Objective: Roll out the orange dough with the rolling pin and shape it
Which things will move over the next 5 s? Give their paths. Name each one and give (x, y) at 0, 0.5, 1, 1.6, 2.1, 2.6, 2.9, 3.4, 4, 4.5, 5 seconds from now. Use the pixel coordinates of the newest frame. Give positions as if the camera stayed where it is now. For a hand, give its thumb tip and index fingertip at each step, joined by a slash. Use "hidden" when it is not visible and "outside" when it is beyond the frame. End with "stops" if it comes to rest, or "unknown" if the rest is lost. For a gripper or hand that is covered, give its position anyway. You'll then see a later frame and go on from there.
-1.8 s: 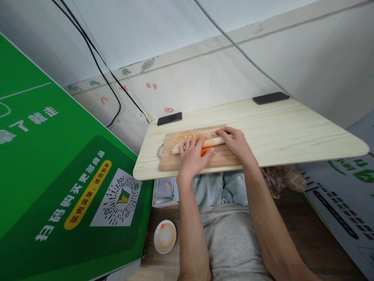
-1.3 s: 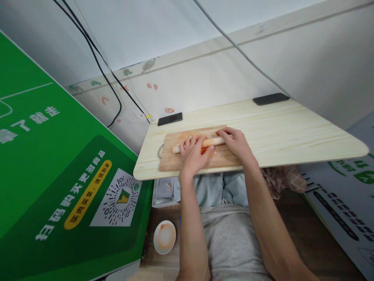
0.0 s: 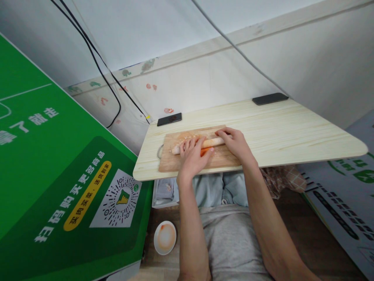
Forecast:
left hand: (210, 148)/(206, 139) (210, 148)/(207, 138) (210, 146)/(207, 138) (209, 145)/(207, 138) (210, 144)/(208, 139) (210, 146)/(207, 138) (211, 149)/(208, 139) (210, 147)/(208, 138) (202, 148)/(208, 138) (207, 148)/(208, 138) (209, 149)/(209, 139)

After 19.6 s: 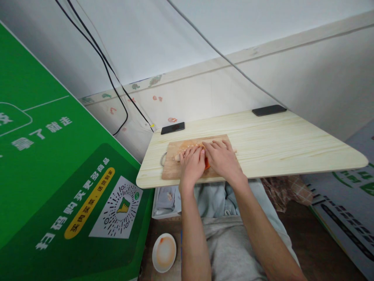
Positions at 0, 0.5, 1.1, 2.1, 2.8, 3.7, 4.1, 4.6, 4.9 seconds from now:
right hand: (209, 150)/(202, 144) (209, 149)/(206, 150) (211, 155)/(207, 153) (209, 155)/(207, 150) stops

